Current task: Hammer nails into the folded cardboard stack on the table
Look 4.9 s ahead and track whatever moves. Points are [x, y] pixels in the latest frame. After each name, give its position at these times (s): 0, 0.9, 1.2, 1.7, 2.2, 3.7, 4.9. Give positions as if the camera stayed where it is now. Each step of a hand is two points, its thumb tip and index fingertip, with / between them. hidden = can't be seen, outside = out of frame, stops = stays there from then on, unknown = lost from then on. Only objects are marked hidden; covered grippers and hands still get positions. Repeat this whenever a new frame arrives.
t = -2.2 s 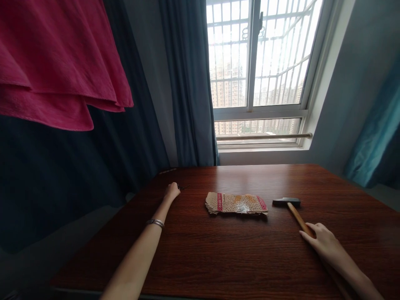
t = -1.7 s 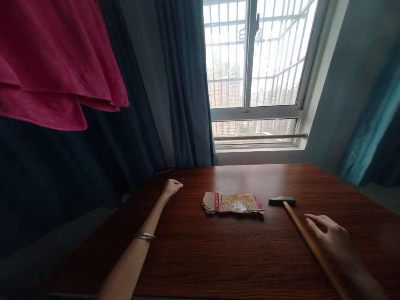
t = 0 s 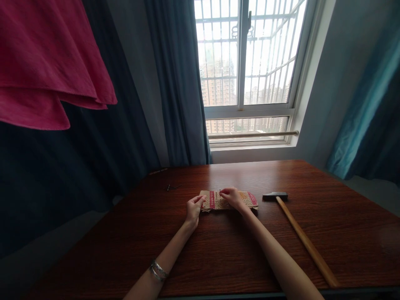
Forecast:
wooden-handled hammer: [292, 220] [292, 220] [292, 220] [292, 220] [292, 220] [291, 219] [240, 197]
left hand: [206, 196]/[206, 196] [206, 197]/[206, 197] [207, 198]/[207, 198] [209, 196]/[206, 191] [213, 197]/[210, 191] [221, 198]/[220, 196] [221, 198]/[220, 196]
right hand: [221, 194]/[219, 194] [222, 194]/[221, 195] [223, 194]/[221, 195] [222, 194]/[221, 195] [225, 194]/[224, 194] [292, 226]/[294, 224] [237, 193]/[229, 198]

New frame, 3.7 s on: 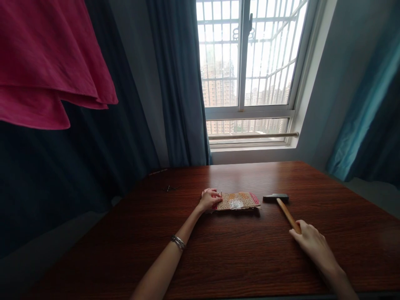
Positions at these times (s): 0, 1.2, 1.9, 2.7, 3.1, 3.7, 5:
wooden-handled hammer: [292, 222] [241, 199] stops
right hand: [293, 229]/[295, 226] [238, 195]/[230, 199] stops

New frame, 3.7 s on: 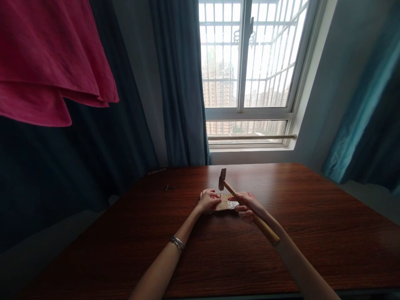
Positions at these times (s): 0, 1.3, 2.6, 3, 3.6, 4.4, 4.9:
wooden-handled hammer: [239, 199] [239, 198] [236, 198] [235, 202] [239, 199] [262, 200] [282, 207]
right hand: [236, 194]/[228, 199] [236, 194]/[228, 198] [232, 194]/[224, 199] [231, 195]/[223, 200] [236, 192]/[226, 197] [258, 199]/[257, 201] [280, 208]/[282, 210]

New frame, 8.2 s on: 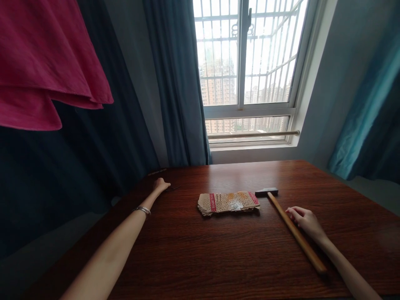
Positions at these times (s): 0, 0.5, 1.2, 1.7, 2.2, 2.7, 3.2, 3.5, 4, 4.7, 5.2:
small dark metal nail: [187, 183] [203, 178] [217, 180] [224, 195] stops
left hand: [171, 185]/[167, 186] [204, 178]/[203, 176] [219, 183]/[218, 182] [224, 195]/[224, 194] [225, 200]/[224, 200] [213, 198]/[212, 193] [219, 202]/[219, 196] [220, 203]/[221, 198] stops
right hand: [290, 210]/[287, 213] [290, 211]/[287, 214] [290, 211]/[287, 214] [240, 198]/[236, 196] [225, 202]/[223, 203] [226, 196]/[226, 198] stops

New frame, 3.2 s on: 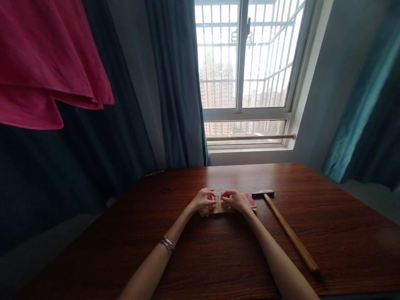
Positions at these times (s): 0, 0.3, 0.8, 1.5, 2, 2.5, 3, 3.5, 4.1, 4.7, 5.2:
left hand: [216, 203]/[216, 197] [217, 204]/[219, 200] [218, 204]/[219, 200] [218, 202]/[219, 200] [218, 202]/[219, 200] [218, 202]/[219, 200] [218, 202]/[219, 200] [219, 202]/[219, 201] [218, 202]/[218, 200] [223, 200]/[222, 198] [224, 200]/[223, 199]

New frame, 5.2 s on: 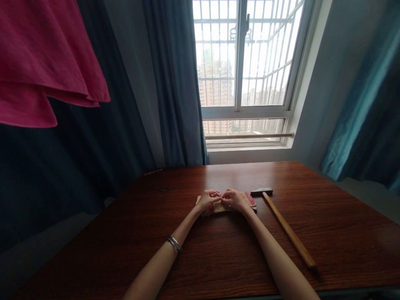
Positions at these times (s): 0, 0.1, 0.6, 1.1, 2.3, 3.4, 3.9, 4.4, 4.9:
wooden-handled hammer: [277, 214] [277, 214] [277, 214] [278, 215] [243, 203] stops
right hand: [222, 198]/[222, 199] [222, 199]/[222, 200] [255, 193]/[254, 189] [280, 224]/[282, 221] [246, 203]/[250, 214] [244, 204]/[248, 216] [245, 202]/[246, 211] stops

